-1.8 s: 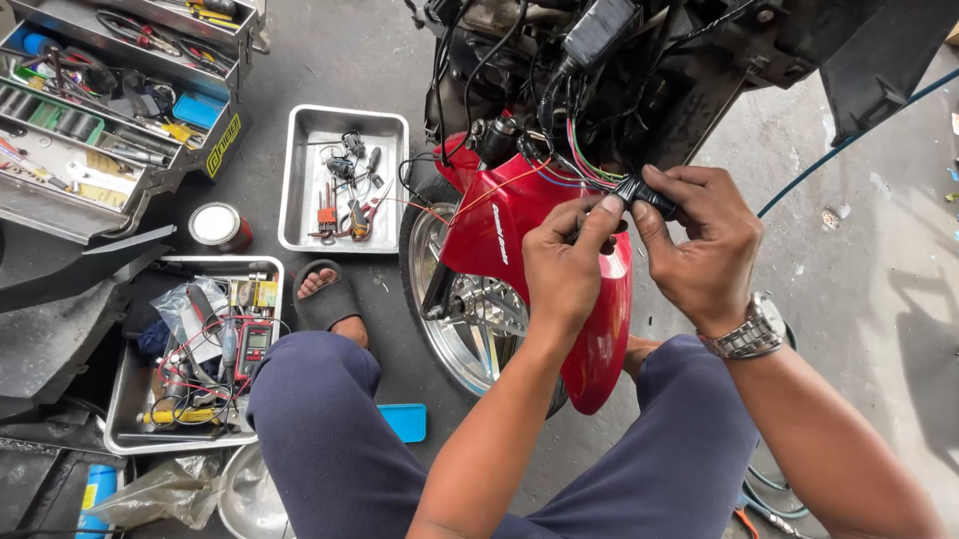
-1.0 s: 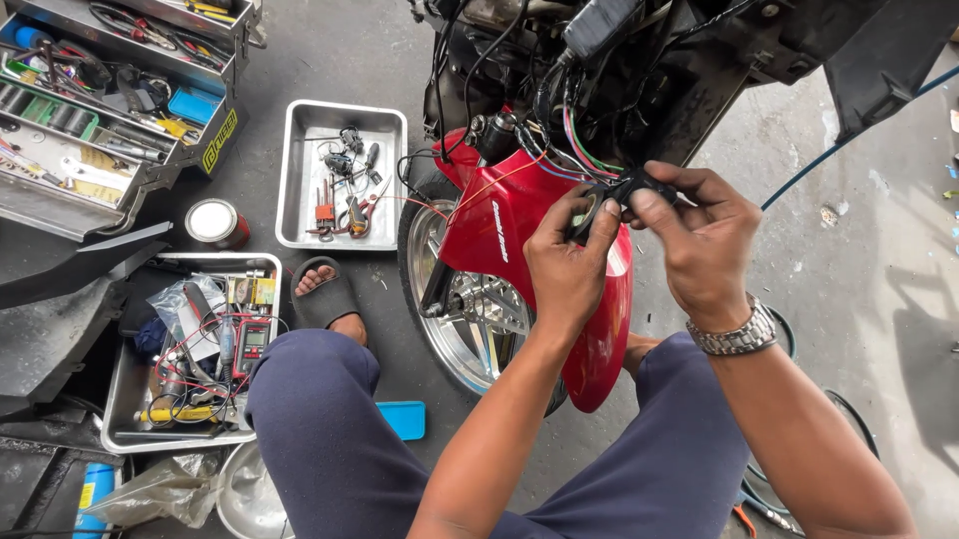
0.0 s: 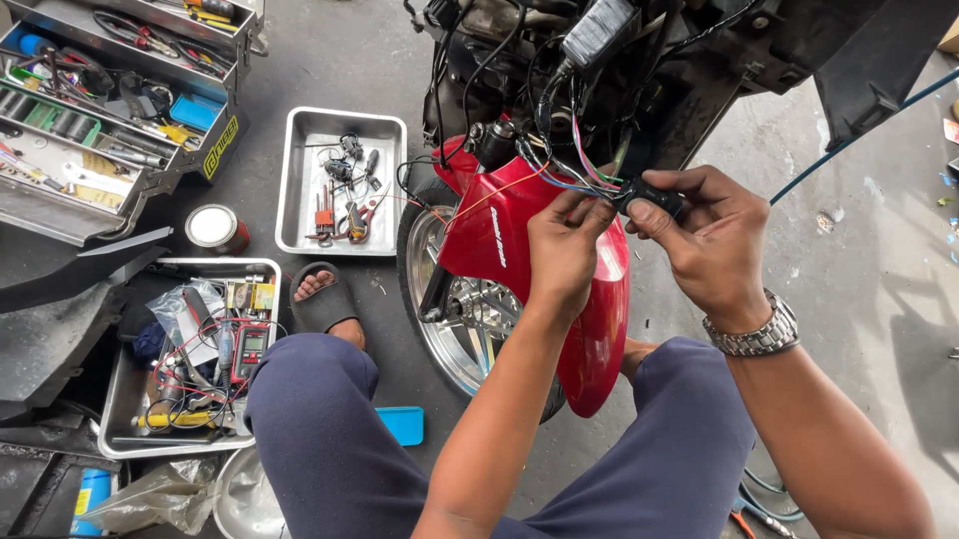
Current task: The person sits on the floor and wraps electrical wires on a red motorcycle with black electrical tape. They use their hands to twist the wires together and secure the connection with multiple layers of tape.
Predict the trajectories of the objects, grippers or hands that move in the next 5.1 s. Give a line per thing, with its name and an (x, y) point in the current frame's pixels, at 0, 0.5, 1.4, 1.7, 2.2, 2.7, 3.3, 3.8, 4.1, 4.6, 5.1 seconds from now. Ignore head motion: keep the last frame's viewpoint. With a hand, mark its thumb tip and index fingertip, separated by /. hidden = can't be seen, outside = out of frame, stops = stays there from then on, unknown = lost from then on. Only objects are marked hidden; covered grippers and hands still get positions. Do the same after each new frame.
black electrical tape roll: (617, 162) (616, 145) (593, 224) (579, 228) (581, 226) (584, 217) (626, 154) (637, 132) (627, 147) (597, 220) (578, 217)
left hand: (616, 196)/(606, 178) (637, 166)/(617, 157) (601, 193)/(537, 179) (618, 200)/(614, 237) (604, 211)/(599, 236) (611, 203)/(607, 217) (619, 190)/(617, 182) (626, 156)/(608, 145) (603, 175)/(589, 124) (604, 202)/(613, 217) (604, 208)/(598, 221)
right hand: (632, 202)/(651, 183) (631, 212)/(653, 188) (622, 206)/(639, 171) (616, 206)/(636, 171) (629, 201)/(643, 171) (641, 193)/(649, 169) (646, 198)/(655, 175) (642, 198)/(655, 175) (646, 195)/(657, 176) (645, 195)/(657, 170) (654, 186)/(647, 175)

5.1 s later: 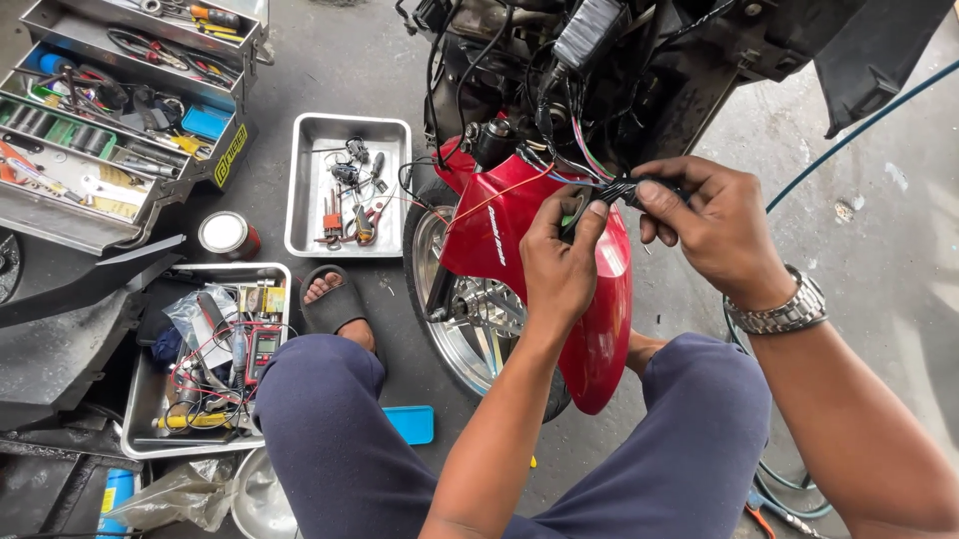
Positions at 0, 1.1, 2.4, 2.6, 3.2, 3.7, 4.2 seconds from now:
black electrical tape roll: (574, 219) (609, 143) (633, 143) (613, 133) (584, 212) (582, 195) (629, 140)
multicolored wire bundle with black connector: (622, 189) (628, 185) (624, 183) (617, 180) (612, 178) stops
left hand: (599, 209)/(594, 222) (577, 174)/(579, 136) (612, 188)/(598, 149) (587, 165)/(587, 135) (591, 197)/(602, 210) (588, 189)/(599, 185) (582, 196)/(603, 142)
right hand: (648, 186)/(641, 176) (654, 181)/(647, 173) (632, 192)/(633, 196) (636, 189)/(634, 195) (635, 187)/(636, 189) (636, 172)/(630, 189) (630, 186)/(627, 197)

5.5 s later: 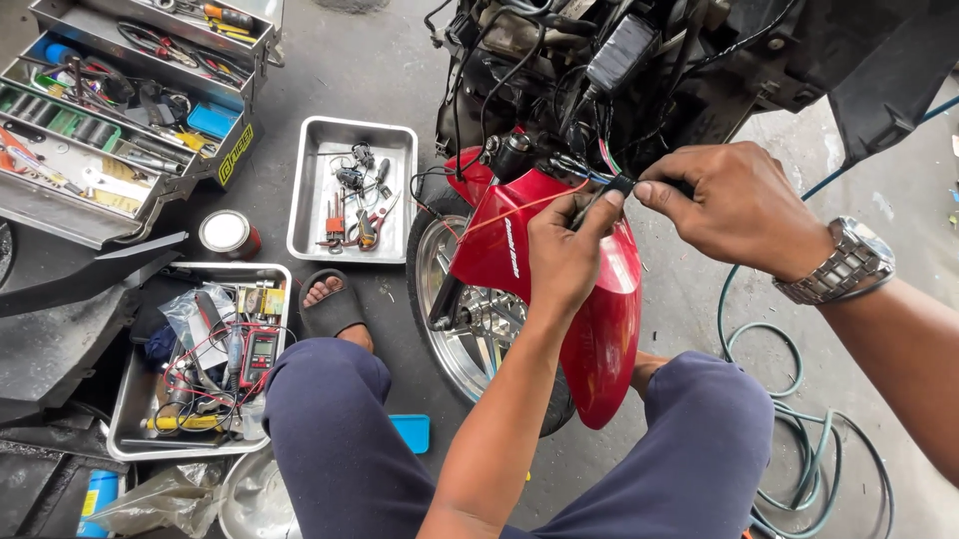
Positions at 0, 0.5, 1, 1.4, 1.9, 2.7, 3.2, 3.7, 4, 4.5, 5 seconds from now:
black electrical tape roll: (589, 214) (648, 155) (653, 151) (616, 143) (594, 184) (591, 168) (591, 168) (585, 206) (595, 208) (608, 207) (654, 151)
long thin red wire: (517, 210) (517, 210) (517, 210) (517, 210) (517, 210) (539, 331) (653, 296) (624, 331) (629, 334) (642, 340) (646, 341)
left hand: (613, 199)/(615, 212) (607, 184)/(620, 169) (616, 182)/(624, 178) (573, 174)/(608, 146) (560, 205)/(596, 196) (616, 215)/(612, 200) (587, 221)/(591, 212) (600, 179)/(592, 223) (589, 187)/(607, 196) (606, 181)/(616, 198) (608, 188)/(618, 171)
right hand: (654, 192)/(654, 190) (648, 191)/(637, 209) (640, 195)/(649, 226) (643, 192)/(633, 216) (641, 191)/(629, 197) (632, 199)/(617, 204) (631, 192)/(633, 209) (632, 188)/(638, 223) (636, 187)/(639, 214) (645, 182)/(640, 208) (645, 188)/(638, 217)

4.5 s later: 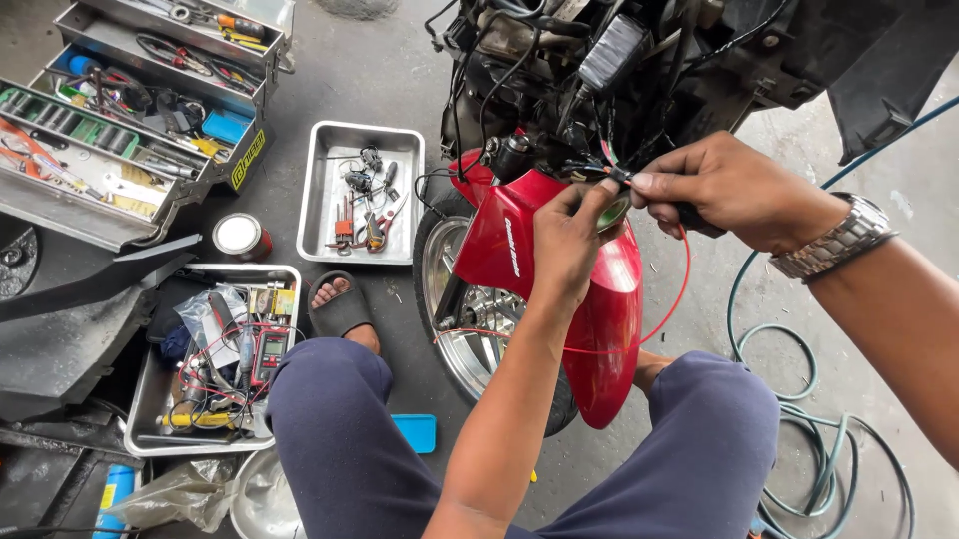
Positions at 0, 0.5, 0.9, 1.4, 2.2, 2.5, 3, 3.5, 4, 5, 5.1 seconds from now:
black electrical tape roll: (608, 210) (654, 154) (625, 127) (608, 196) (624, 187) (655, 148) (644, 123) (612, 190) (614, 201) (655, 135) (659, 133)
left hand: (606, 184)/(617, 201) (608, 191)/(618, 173) (586, 162)/(618, 146) (574, 183)/(603, 197) (608, 172)/(619, 173) (613, 175)/(626, 171) (609, 159)/(613, 190) (594, 177)/(614, 182) (606, 175)/(623, 194) (586, 172)/(616, 165) (617, 160)/(632, 153)
right hand: (645, 185)/(640, 211) (645, 191)/(639, 219) (649, 187)/(640, 215) (650, 189)/(640, 206) (649, 165)/(658, 205) (642, 175)/(651, 215) (641, 184)/(645, 221) (648, 174)/(664, 217) (654, 171)/(668, 214) (639, 177)/(647, 216) (640, 178)/(659, 219)

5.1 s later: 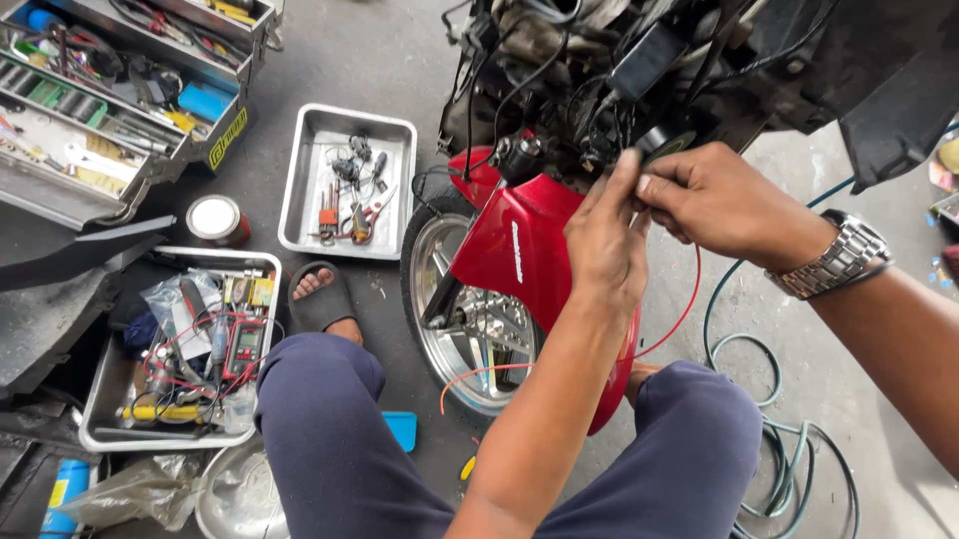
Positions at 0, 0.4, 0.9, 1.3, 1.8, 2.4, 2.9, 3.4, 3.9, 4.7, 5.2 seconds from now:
black electrical tape roll: (667, 141) (660, 117) (619, 178) (611, 195) (614, 200) (626, 190) (667, 143) (668, 132) (620, 175) (597, 197) (601, 203)
long thin red wire: (649, 349) (650, 348) (661, 345) (665, 342) (674, 337) (657, 345) (652, 350) (652, 348) (669, 338) stops
left hand: (623, 165)/(638, 160) (616, 150)/(647, 147) (579, 149)/(623, 142) (601, 147)/(633, 177) (614, 168)/(629, 186) (608, 175)/(629, 193) (612, 176)/(616, 166) (624, 156)/(641, 154) (544, 167)/(638, 139) (586, 157)/(620, 185) (607, 171)/(625, 198)
right hand: (646, 185)/(662, 227) (645, 188)/(660, 233) (660, 184)/(670, 221) (653, 183)/(662, 191) (662, 165)/(664, 187) (645, 169)/(634, 206) (640, 181)/(636, 220) (640, 187)/(628, 220) (662, 176)/(656, 207) (655, 184)/(658, 189) (656, 175)/(656, 176)

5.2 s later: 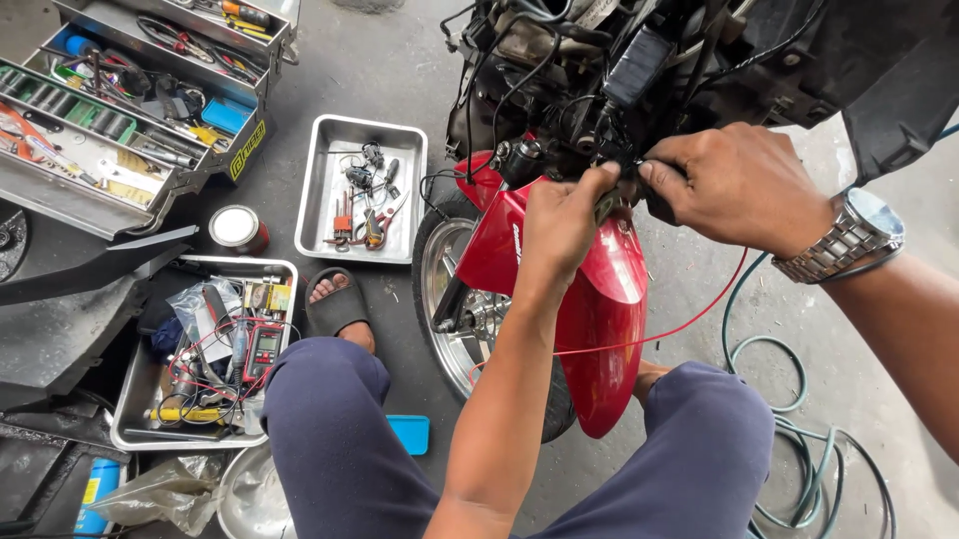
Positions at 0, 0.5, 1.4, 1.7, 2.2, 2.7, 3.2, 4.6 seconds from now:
black electrical tape roll: (604, 201) (621, 208) (648, 136) (627, 170) (620, 200) (654, 159) (632, 148) (619, 234)
multicolored wire bundle with black connector: (634, 168) (636, 164) (645, 171) (660, 160) (639, 174) (636, 173) (651, 178) (627, 166)
long thin red wire: (674, 329) (677, 341) (665, 341) (666, 338) (651, 341) (657, 346) (655, 336) (631, 329)
left hand: (608, 169)/(628, 195) (620, 169)/(639, 181) (599, 184)/(636, 150) (615, 149)/(646, 143) (619, 162)/(637, 192) (615, 175)/(634, 186) (576, 130)/(649, 133) (632, 230)/(621, 284)
right hand: (658, 172)/(659, 173) (658, 168)/(649, 194) (659, 173)/(655, 212) (664, 175)/(659, 202) (655, 187)/(674, 211) (664, 188)/(653, 220) (669, 188)/(657, 197) (635, 153)/(639, 147)

